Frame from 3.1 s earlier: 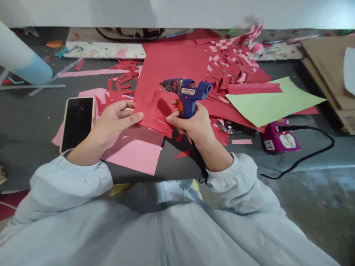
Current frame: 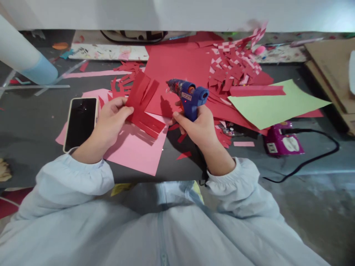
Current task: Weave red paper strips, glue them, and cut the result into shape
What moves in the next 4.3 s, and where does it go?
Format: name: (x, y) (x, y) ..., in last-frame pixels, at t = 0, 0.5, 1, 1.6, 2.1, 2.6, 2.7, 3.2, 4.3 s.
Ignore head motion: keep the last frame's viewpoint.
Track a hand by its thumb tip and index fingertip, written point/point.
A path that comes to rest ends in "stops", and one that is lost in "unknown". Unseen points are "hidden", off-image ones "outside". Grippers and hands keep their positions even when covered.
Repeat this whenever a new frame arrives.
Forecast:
blue hot glue gun: (183, 106) (181, 116) (180, 138) (182, 146) stops
woven red paper strips: (143, 109) (133, 105) (135, 105) (141, 108) (135, 107) (140, 115) (141, 114) (147, 113) (146, 116)
left hand: (133, 110)/(133, 108) (127, 106)/(125, 106) (128, 106)/(126, 106) (132, 108)/(131, 107) (128, 108)/(127, 106) (132, 111)/(131, 109) (133, 112)/(131, 108) (142, 110)/(136, 108) (157, 125)/(152, 125)

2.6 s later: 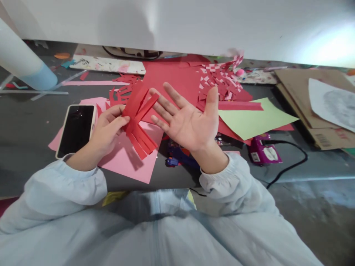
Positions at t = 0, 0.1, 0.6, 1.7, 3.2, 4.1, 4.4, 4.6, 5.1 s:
woven red paper strips: (138, 123) (139, 123) (144, 122) (143, 125) (140, 132) (140, 130) stops
left hand: (131, 119)/(129, 117) (131, 120)/(129, 117) (140, 119)/(134, 117) (154, 133)/(148, 133) (145, 126)/(144, 135) (149, 129)/(146, 133) (147, 127)/(144, 131) (148, 126)/(144, 133) (146, 123)/(145, 132)
right hand: (163, 113)/(152, 86) (161, 115)/(148, 92) (179, 97)/(185, 124) (157, 128)/(157, 129) (151, 137)/(151, 140) (149, 139)/(149, 142) (149, 140)/(148, 143) (148, 141)/(147, 143) (151, 134)/(151, 136)

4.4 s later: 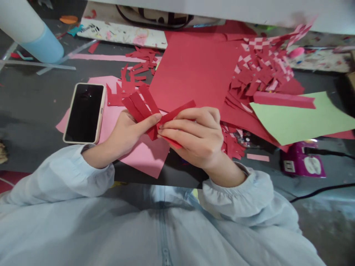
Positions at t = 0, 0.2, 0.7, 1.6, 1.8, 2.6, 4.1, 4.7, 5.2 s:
woven red paper strips: (153, 118) (153, 118) (156, 118) (164, 129) (164, 128) (168, 124) (162, 106) (157, 101) (171, 120)
left hand: (163, 116)/(158, 120) (163, 114)/(157, 123) (162, 111)/(158, 122) (168, 142)/(162, 145) (168, 143)/(166, 142) (173, 138)/(169, 139) (165, 114)/(164, 121) (158, 108)/(158, 121) (167, 129)/(158, 135)
right hand: (162, 132)/(161, 135) (162, 133)/(160, 135) (166, 125)/(165, 127) (174, 116)/(175, 126) (169, 124)/(175, 129) (170, 115)/(173, 122) (167, 116)/(177, 126) (248, 73)/(225, 111) (207, 91)/(200, 110)

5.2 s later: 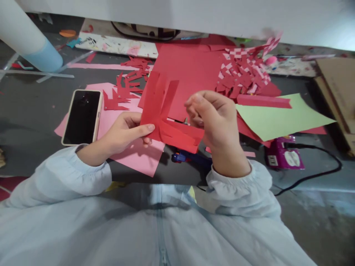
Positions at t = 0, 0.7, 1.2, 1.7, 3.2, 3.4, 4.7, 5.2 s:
woven red paper strips: (162, 120) (167, 123) (157, 115) (157, 115) (154, 129) (148, 147) (147, 154) (149, 157)
left hand: (158, 129)/(151, 135) (163, 137)/(150, 148) (159, 126)/(149, 135) (162, 126)/(151, 136) (154, 134)/(150, 138) (148, 152)/(143, 158) (152, 171)/(153, 159) (153, 174)/(156, 161)
right hand: (189, 95)/(187, 112) (162, 123)/(171, 128) (168, 123)/(177, 126) (168, 118)/(175, 124) (168, 128)/(179, 128) (162, 143)/(168, 142) (167, 144)/(161, 144) (169, 151)/(164, 152)

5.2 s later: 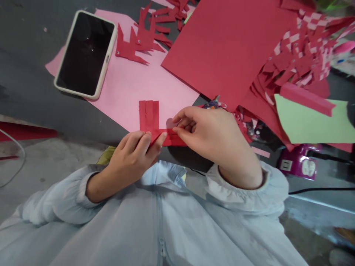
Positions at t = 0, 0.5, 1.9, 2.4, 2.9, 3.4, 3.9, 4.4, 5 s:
blue hot glue gun: (212, 107) (212, 107) (212, 107) (212, 107) (212, 107) (212, 107) (203, 125) (205, 126) (222, 157)
woven red paper strips: (155, 129) (155, 128) (157, 128) (156, 134) (156, 139) (157, 139) (157, 139) (160, 143) (169, 147)
large red paper sheet: (225, 44) (225, 44) (225, 44) (225, 44) (225, 44) (225, 44) (225, 44) (225, 44) (230, 62)
left hand: (155, 148)/(163, 134) (158, 149)/(160, 133) (151, 148)/(158, 134) (149, 154)/(155, 141) (148, 154)/(153, 141) (147, 154)/(153, 141) (147, 156)/(154, 146) (149, 150)/(149, 146) (204, 169)/(188, 161)
right hand: (181, 126)/(173, 126) (181, 127)/(175, 130) (183, 130)/(177, 135) (180, 133)/(175, 135) (176, 149)/(174, 146) (186, 150)/(188, 147) (198, 138)/(211, 124) (206, 140)/(208, 129) (214, 174)/(222, 150)

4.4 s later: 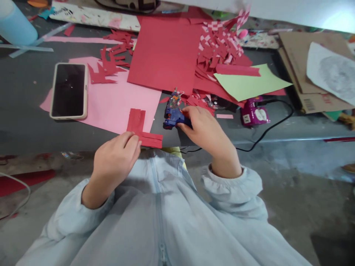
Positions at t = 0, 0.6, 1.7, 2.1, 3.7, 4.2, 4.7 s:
blue hot glue gun: (175, 113) (187, 126) (181, 137) (177, 144) (181, 145) (207, 137) (204, 147)
large red paper sheet: (165, 53) (168, 67) (165, 82) stops
left hand: (138, 143)/(137, 140) (178, 138)/(168, 139) (172, 148)/(163, 150) (176, 157)/(156, 160) (174, 160)/(160, 164) (144, 145)/(140, 149) (144, 148)/(144, 141)
right hand: (181, 123)/(179, 115) (191, 142)/(188, 123) (185, 146)/(184, 139) (187, 152)/(185, 147) (191, 151)/(189, 147) (205, 146)/(212, 134) (207, 155)/(205, 141)

